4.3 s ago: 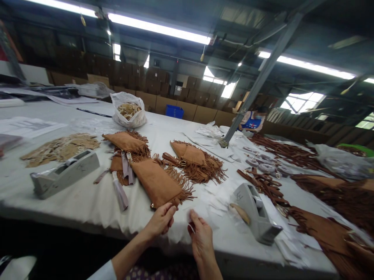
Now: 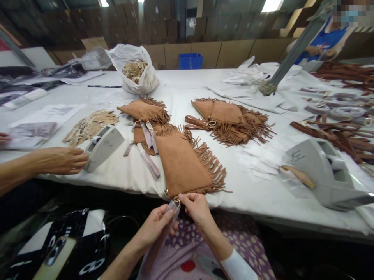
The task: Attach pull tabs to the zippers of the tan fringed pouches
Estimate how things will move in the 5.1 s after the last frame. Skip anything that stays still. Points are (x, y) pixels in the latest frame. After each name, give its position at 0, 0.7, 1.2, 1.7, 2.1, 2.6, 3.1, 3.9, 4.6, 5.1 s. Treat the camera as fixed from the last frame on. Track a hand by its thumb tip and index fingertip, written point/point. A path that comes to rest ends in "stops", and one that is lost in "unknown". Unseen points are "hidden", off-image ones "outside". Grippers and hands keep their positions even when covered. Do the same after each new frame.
tan fringed pouch with wrist strap: (183, 163) (185, 164) (183, 163) (194, 163) (194, 162) (194, 161) (192, 162) stops
long translucent white strap sleeve: (166, 224) (164, 232) (164, 229) (162, 224) (161, 226) (160, 225) (158, 227) (149, 232) stops
left hand: (174, 208)/(177, 215) (175, 206)/(172, 205) (167, 188)/(163, 183) (170, 178)/(170, 175) (168, 198)/(168, 205) (174, 193)/(174, 197) (169, 187)/(170, 191) (156, 211)/(157, 214) (161, 199)/(164, 201) (163, 200)/(160, 201)
right hand: (180, 193)/(179, 203) (175, 203)/(173, 205) (178, 199)/(177, 205) (176, 192)/(177, 197) (176, 191)/(173, 198) (181, 191)/(172, 187) (172, 193)/(171, 200) (167, 189)/(169, 198) (165, 189)/(166, 197) (166, 186)/(167, 195)

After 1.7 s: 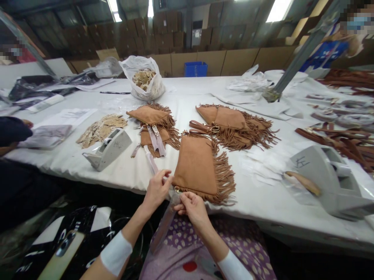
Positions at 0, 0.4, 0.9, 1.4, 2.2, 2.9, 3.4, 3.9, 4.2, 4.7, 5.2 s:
long translucent white strap sleeve: (166, 222) (165, 223) (164, 223) (162, 224) (153, 228) (153, 225) (153, 228) (153, 224) (155, 228) (162, 217) (169, 208)
left hand: (174, 179)/(174, 176) (172, 197)/(172, 204) (178, 193)/(177, 197) (173, 187)/(174, 191) (161, 208)/(161, 213) (166, 198)/(168, 200) (167, 199)/(164, 200) (168, 197)/(172, 199) (169, 197)/(171, 195) (171, 202)/(177, 194) (161, 222)/(167, 208)
right hand: (180, 192)/(180, 197) (179, 191)/(177, 198) (184, 191)/(176, 187) (176, 192)/(174, 200) (171, 189)/(172, 197) (169, 188)/(170, 196) (170, 186)/(171, 195) (169, 191)/(170, 197) (170, 191)/(171, 195) (173, 194)/(173, 194) (172, 191)/(175, 195)

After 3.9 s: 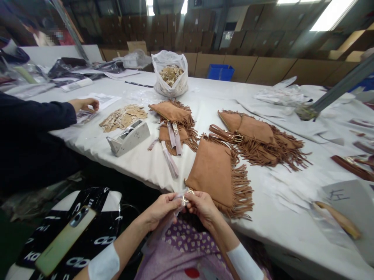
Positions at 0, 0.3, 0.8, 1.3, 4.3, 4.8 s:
long translucent white strap sleeve: (165, 222) (166, 226) (174, 218) (182, 210) (192, 207) (189, 215)
left hand: (184, 199)/(186, 202) (184, 199)/(185, 197) (186, 205)/(191, 198) (172, 222)/(180, 210) (193, 208)/(193, 211) (193, 210)/(196, 213)
right hand: (184, 193)/(185, 199) (184, 193)/(185, 197) (188, 197)/(187, 197) (188, 194)/(189, 198) (302, 262)/(305, 265) (194, 206)/(197, 218)

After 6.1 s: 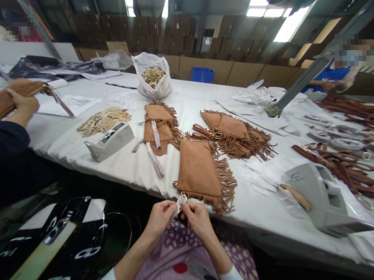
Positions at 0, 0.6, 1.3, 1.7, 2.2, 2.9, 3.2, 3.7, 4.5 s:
tan fringed pouch with wrist strap: (199, 169) (200, 169) (208, 173) (207, 177) (209, 177) (210, 172) (209, 172) (206, 169) (205, 169)
long translucent white strap sleeve: (176, 213) (181, 209) (199, 233) (194, 232) (192, 228) stops
small white tissue wrapper: hidden hidden hidden hidden hidden (281, 210) (242, 199) (226, 187) (221, 194)
left hand: (177, 203)/(180, 208) (180, 205)/(177, 205) (190, 195)/(189, 198) (181, 202)/(178, 203) (200, 203)/(197, 196) (211, 198)/(211, 204) (211, 197)/(212, 204) (211, 199)/(212, 206) (210, 198)/(209, 205)
right hand: (185, 201)/(186, 216) (181, 201)/(188, 193) (209, 206)/(201, 210) (204, 211)/(202, 214) (232, 212)/(225, 219) (283, 207)/(280, 207) (244, 195)/(239, 197) (228, 188)/(227, 189) (217, 198)/(213, 198)

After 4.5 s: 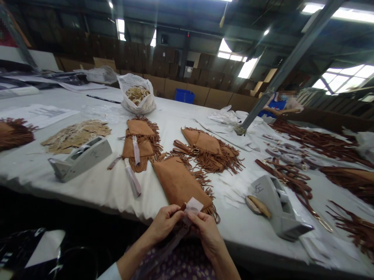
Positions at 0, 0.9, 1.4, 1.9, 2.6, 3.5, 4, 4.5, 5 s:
small white tissue wrapper: (193, 208) (196, 206) (185, 215) (162, 243) (167, 230) (159, 235) (157, 233) (156, 233) (159, 232)
left hand: (184, 213)/(183, 221) (186, 214)/(183, 226) (181, 221)/(181, 205) (171, 231)/(166, 240) (176, 220)/(175, 222) (159, 210)/(159, 221) (161, 223)/(155, 232) (157, 218)/(162, 229) (162, 219)/(161, 230)
right hand: (189, 212)/(186, 213) (193, 205)/(190, 212) (178, 216)/(179, 217) (175, 235)/(168, 220) (186, 225)/(176, 215) (168, 220)/(170, 231) (167, 221)/(169, 232) (165, 218)/(167, 232) (162, 221)/(166, 232)

